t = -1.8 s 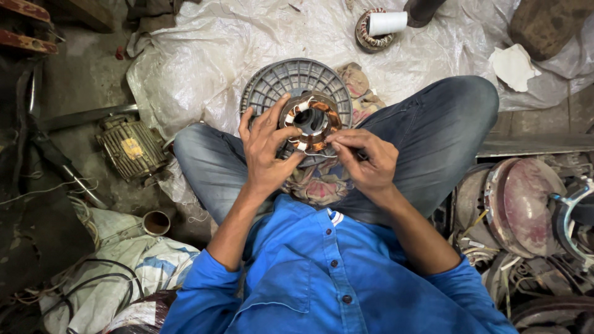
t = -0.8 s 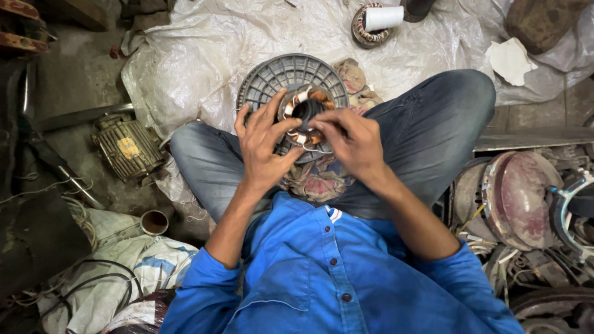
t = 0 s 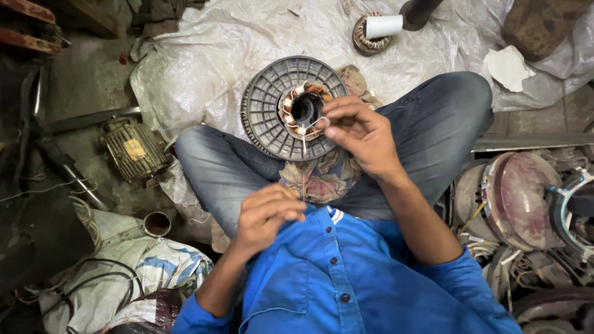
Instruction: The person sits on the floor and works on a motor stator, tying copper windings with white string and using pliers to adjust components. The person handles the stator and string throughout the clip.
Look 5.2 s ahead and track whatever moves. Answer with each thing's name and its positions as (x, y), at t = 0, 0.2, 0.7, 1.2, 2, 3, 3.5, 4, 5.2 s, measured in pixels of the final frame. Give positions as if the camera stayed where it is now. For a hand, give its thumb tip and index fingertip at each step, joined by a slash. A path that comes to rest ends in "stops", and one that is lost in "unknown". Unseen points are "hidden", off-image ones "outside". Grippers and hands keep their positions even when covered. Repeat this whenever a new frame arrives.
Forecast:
white tying string: (304, 147) (304, 156) (307, 168) (303, 177) (309, 150) (303, 138) (312, 135) (340, 156) (326, 137)
thin copper wire: (304, 186) (303, 196) (299, 221) (305, 232) hidden hidden hidden hidden (378, 156)
left hand: (299, 212)/(302, 205) (300, 233)/(305, 226) (291, 246)/(293, 237) (308, 291)/(316, 284) (305, 144)/(305, 126) (181, 163)/(168, 157) (203, 175)/(189, 171) (218, 141)/(215, 135) (337, 184)/(337, 175)
right hand: (329, 131)/(328, 117) (315, 134)/(310, 125) (310, 130)/(309, 117) (305, 163)/(302, 157) (336, 171)/(324, 182) (300, 177)/(306, 175) (301, 180)/(307, 178) (344, 204)/(349, 191) (409, 151)/(439, 137)

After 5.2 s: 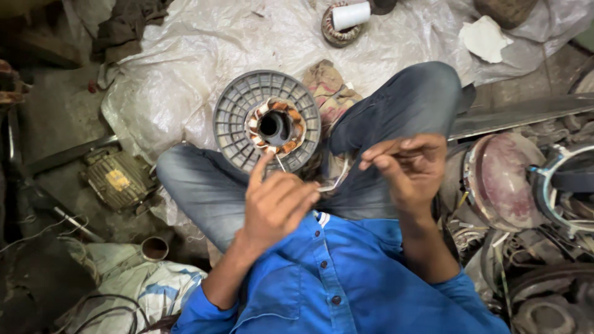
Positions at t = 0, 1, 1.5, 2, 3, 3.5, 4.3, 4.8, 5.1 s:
white tying string: (283, 167) (300, 183) (310, 156) (310, 156) (310, 156) (310, 156) (278, 167) stops
thin copper wire: (353, 165) (361, 166) (309, 188) (308, 196) (300, 200) (301, 191) (345, 185) (327, 181) (317, 179)
left hand: (317, 197)/(314, 189) (308, 189)/(307, 183) (304, 198)/(300, 179) (308, 204)/(302, 196) (293, 198)/(292, 197) (288, 189)/(287, 191) (332, 196)/(330, 186) (315, 184)/(315, 182) (309, 183)/(311, 180)
right hand: (382, 156)/(408, 140) (409, 148)/(399, 144) (325, 196)/(322, 184) (316, 206)/(310, 195) (311, 208)/(312, 197) (315, 196)/(318, 188) (400, 164)/(391, 159) (372, 146)/(361, 137) (325, 181)/(324, 176)

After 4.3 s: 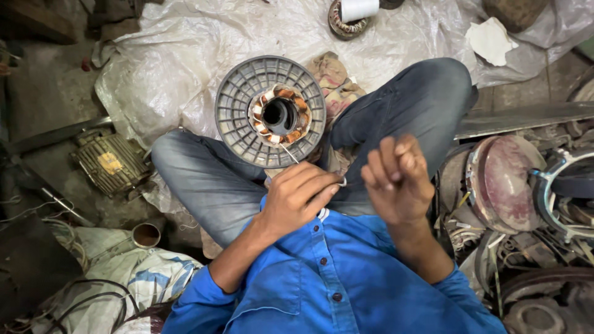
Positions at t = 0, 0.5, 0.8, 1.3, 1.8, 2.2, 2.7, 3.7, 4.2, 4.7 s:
white tying string: (291, 156) (292, 158) (287, 157) (285, 151) (286, 150) (286, 156) (281, 156) (305, 170) (297, 165) (298, 165)
thin copper wire: (353, 178) (333, 173) (323, 170) (320, 172) (313, 172) (334, 173) (337, 173) (320, 194) stops
left hand: (338, 188)/(337, 177) (321, 175)/(321, 173) (315, 173)/(316, 171) (316, 176)/(314, 170) (310, 177)/(308, 173) (314, 186)/(311, 182) (311, 187)/(306, 173) (301, 198)/(304, 196) (307, 198)/(311, 196) (292, 195)/(296, 191)
right hand: (412, 159)/(403, 154) (383, 138)/(371, 129) (331, 172)/(330, 167) (327, 176)/(325, 167) (320, 178)/(321, 171) (345, 157)/(346, 154) (358, 162)/(362, 159) (342, 193)/(338, 195) (326, 194)/(322, 190) (347, 190)/(339, 186)

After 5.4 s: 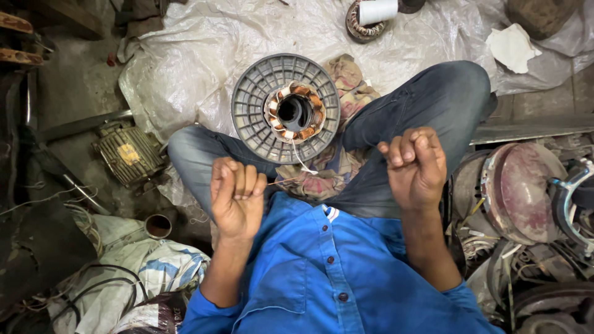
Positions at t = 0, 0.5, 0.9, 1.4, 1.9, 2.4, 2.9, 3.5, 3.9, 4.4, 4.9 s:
white tying string: (300, 160) (300, 160) (300, 160) (313, 162) (305, 161) (303, 153) stops
thin copper wire: (280, 182) (267, 176) (305, 179) (355, 183) hidden hidden hidden hidden (338, 181) (327, 172) (384, 143)
left hand: (223, 167)/(232, 169) (208, 160)/(218, 160) (219, 172)/(220, 169) (348, 202)/(352, 175) (316, 185)/(317, 184) (312, 199)/(303, 188) (345, 234)/(351, 226) (300, 202)/(302, 197) (316, 207)/(319, 202) (291, 192)/(297, 189) (285, 189)/(294, 185)
right hand: (425, 138)/(417, 138) (416, 143)/(412, 144) (439, 143)/(435, 143) (424, 181)/(409, 178) (537, 165)/(532, 161) (582, 184)/(565, 177) (410, 196)/(403, 189) (402, 145)/(393, 137) (363, 155)/(354, 157) (384, 145)/(369, 139) (427, 124)/(420, 124)

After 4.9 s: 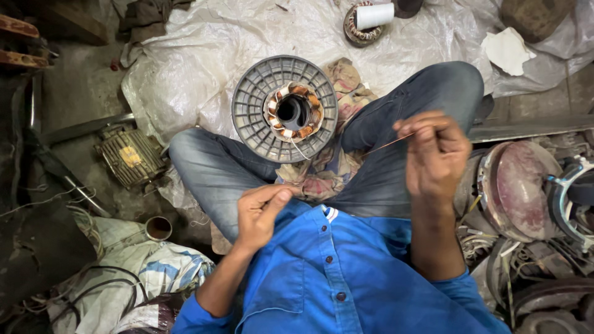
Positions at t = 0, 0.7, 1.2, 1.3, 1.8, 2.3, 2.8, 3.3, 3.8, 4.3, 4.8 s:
thin copper wire: (381, 148) (254, 162) (268, 170) (271, 172) (285, 182) (292, 177) (300, 172) (305, 171) (304, 174) (296, 198) (305, 185)
left hand: (285, 193)/(293, 190) (189, 173)/(191, 174) (187, 153)/(194, 152) (216, 157)/(224, 154) (255, 155)/(261, 148) (145, 156)/(150, 152) (297, 167)/(292, 160) (302, 177)/(299, 168) (294, 174)/(297, 163) (300, 176)/(306, 162) (305, 180)/(307, 172)
right hand: (423, 128)/(415, 129) (429, 126)/(426, 122) (390, 144)/(395, 137) (367, 161)/(369, 144) (303, 187)/(299, 180) (341, 163)/(340, 157) (306, 187)/(304, 175) (308, 179)/(310, 169) (319, 173)/(318, 163) (312, 182)/(304, 171) (316, 178)/(312, 169)

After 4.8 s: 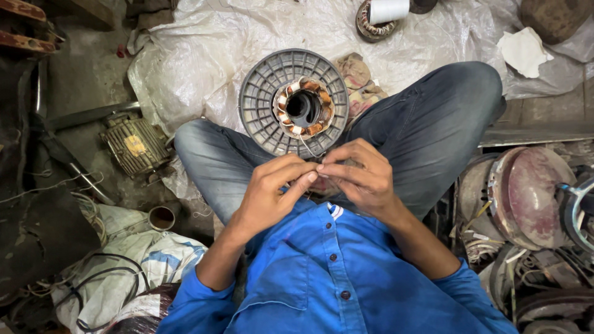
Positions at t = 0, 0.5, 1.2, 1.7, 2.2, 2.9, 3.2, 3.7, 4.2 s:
thin copper wire: (313, 181) (311, 191) (316, 195) (312, 198) (316, 168) stops

